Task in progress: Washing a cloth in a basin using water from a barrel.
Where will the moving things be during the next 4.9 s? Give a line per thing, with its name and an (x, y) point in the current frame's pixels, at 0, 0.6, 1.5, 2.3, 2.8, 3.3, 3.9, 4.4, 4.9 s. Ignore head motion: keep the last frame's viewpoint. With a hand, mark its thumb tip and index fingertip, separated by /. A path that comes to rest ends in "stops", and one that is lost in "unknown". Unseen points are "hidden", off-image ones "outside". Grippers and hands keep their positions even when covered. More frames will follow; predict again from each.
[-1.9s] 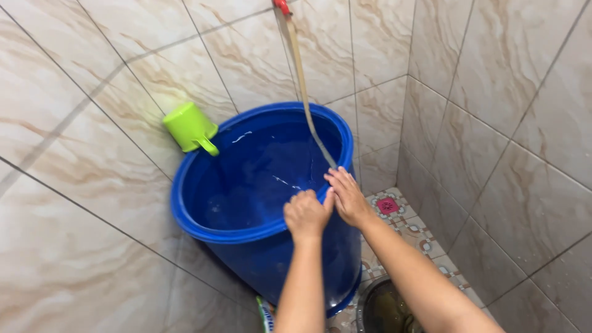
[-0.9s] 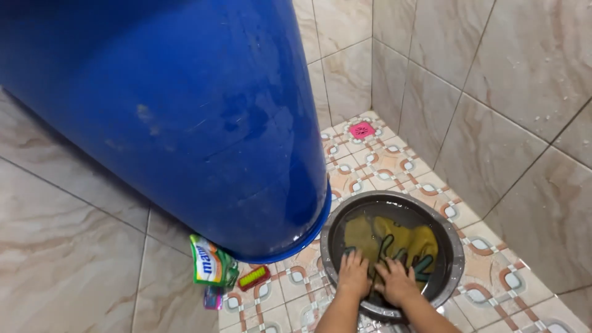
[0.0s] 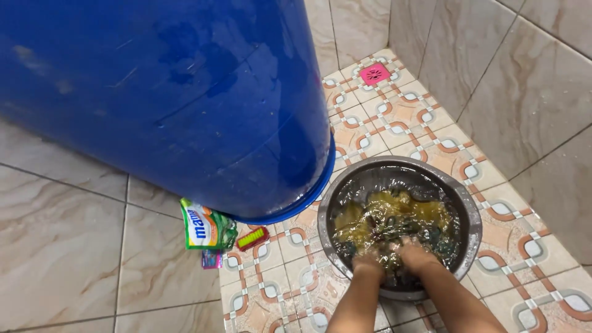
yellow patterned cloth: (390, 225) (386, 238) (381, 264) (409, 203) (384, 231) (381, 222) (393, 244) (401, 139) (387, 221)
left hand: (381, 274)/(374, 259) (392, 256)/(383, 259) (384, 245)/(363, 246) (343, 129)/(363, 124) (366, 229)/(370, 209) (371, 264)/(360, 249) (366, 190)/(362, 185) (363, 61)/(347, 53) (365, 245)/(373, 221)
right hand: (403, 252)/(388, 246) (404, 242)/(420, 214) (393, 250)/(392, 250) (480, 151)/(471, 122) (409, 233)/(396, 214) (390, 260)/(397, 248) (408, 209)/(417, 194) (450, 92)/(452, 74) (393, 242)/(391, 222)

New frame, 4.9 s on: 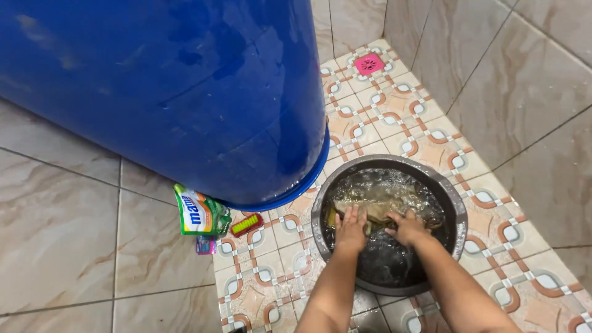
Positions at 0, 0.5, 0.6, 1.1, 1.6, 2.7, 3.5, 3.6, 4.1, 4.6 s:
yellow patterned cloth: (379, 207) (373, 206) (373, 212) (406, 190) (401, 187) (403, 219) (394, 195) (391, 205) (381, 205) (416, 200)
left hand: (357, 231)/(365, 207) (359, 258)/(356, 245) (364, 247)/(367, 240) (362, 117)/(374, 107) (444, 134)/(442, 133) (369, 239)/(365, 215) (371, 243)/(368, 230) (371, 242)/(366, 229) (375, 243)/(361, 217) (382, 244)/(373, 244)
right hand: (383, 228)/(382, 208) (385, 251)/(387, 241) (383, 244)/(386, 237) (469, 143)/(470, 129) (421, 155)/(425, 119) (382, 228)/(383, 219) (402, 165)/(405, 154) (406, 177)/(411, 164) (388, 236)/(410, 227) (437, 165)/(450, 148)

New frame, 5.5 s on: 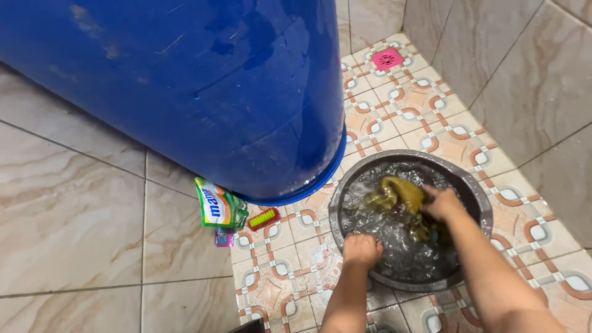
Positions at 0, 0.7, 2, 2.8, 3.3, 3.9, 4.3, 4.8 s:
yellow patterned cloth: (403, 202) (422, 220) (410, 222) (416, 230) (421, 219) (425, 229) (423, 222) (419, 230)
right hand: (421, 210)/(423, 185) (433, 183)/(448, 178) (389, 224)/(403, 191) (405, 220)/(412, 212) (391, 230)/(380, 197) (419, 197)/(436, 197) (399, 226)/(397, 198) (421, 192)/(430, 199)

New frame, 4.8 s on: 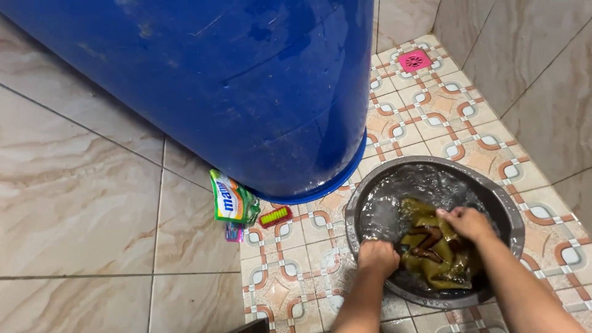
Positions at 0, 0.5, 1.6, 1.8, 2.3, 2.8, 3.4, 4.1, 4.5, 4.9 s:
yellow patterned cloth: (435, 244) (439, 245) (455, 271) (459, 262) (462, 286) (460, 264) (430, 252) (417, 258) (446, 224) (439, 201)
left hand: (394, 252)/(386, 255) (393, 254)/(386, 257) (461, 221)/(456, 215) (433, 228)/(429, 225) (488, 233)/(479, 236) (415, 237)/(411, 230) (439, 182)/(421, 161) (393, 264)/(374, 251) (451, 270)/(412, 198) (471, 229)/(467, 217)
right hand: (439, 205)/(447, 213) (406, 235)/(408, 210) (475, 229)/(484, 227) (523, 221)/(521, 212) (472, 280)/(494, 216) (511, 231)/(510, 219) (430, 226)/(445, 196) (428, 238)/(450, 225) (467, 188)/(474, 168) (477, 203)/(494, 151)

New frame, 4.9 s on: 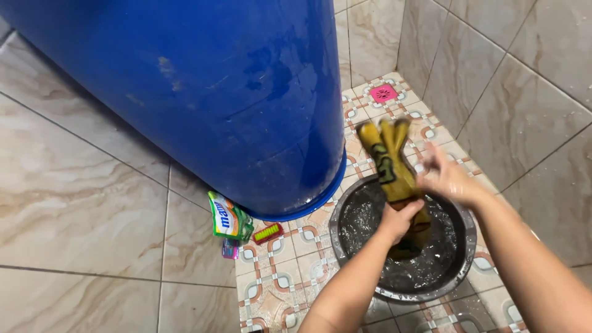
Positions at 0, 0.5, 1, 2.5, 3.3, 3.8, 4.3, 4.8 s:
yellow patterned cloth: (396, 185) (394, 222) (390, 220) (405, 208) (410, 187) (413, 212) (392, 227) (396, 217)
left hand: (419, 203)/(417, 196) (382, 219)/(366, 232) (372, 244)/(365, 219) (372, 242)/(358, 242) (373, 243)/(358, 241) (372, 241)/(359, 237) (371, 245)/(366, 214) (370, 246)/(364, 219)
right hand: (417, 180)/(428, 142) (402, 236)/(413, 211) (387, 240)/(408, 221) (399, 219)/(410, 197) (422, 183)/(420, 158) (424, 201)/(425, 191) (391, 244)/(419, 219) (411, 227)/(420, 201)

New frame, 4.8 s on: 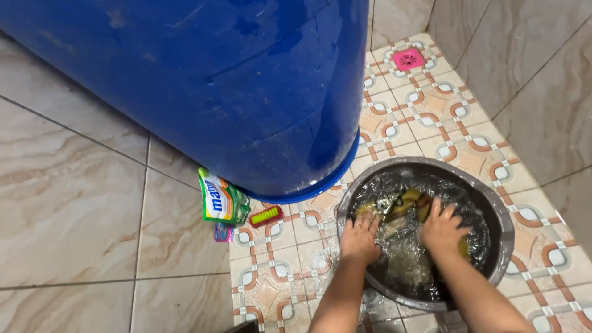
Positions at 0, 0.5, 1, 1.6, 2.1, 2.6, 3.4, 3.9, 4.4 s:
yellow patterned cloth: (412, 215) (402, 220) (408, 226) (415, 234) (422, 210) (413, 210) (438, 216) (430, 221) (409, 237)
left hand: (380, 248)/(375, 216) (372, 242)/(369, 227) (379, 245)/(380, 228) (383, 258)/(363, 242) (391, 260)/(365, 241) (390, 258)/(364, 247) (393, 230)/(382, 212) (370, 201)/(387, 229) (406, 207)/(429, 195)
right hand: (426, 224)/(440, 196) (433, 230)/(441, 208) (424, 244)/(433, 206) (430, 231)/(414, 209) (442, 203)/(439, 178) (422, 215)/(436, 187) (455, 222)/(458, 186) (452, 242)/(463, 189) (465, 237)/(465, 205)

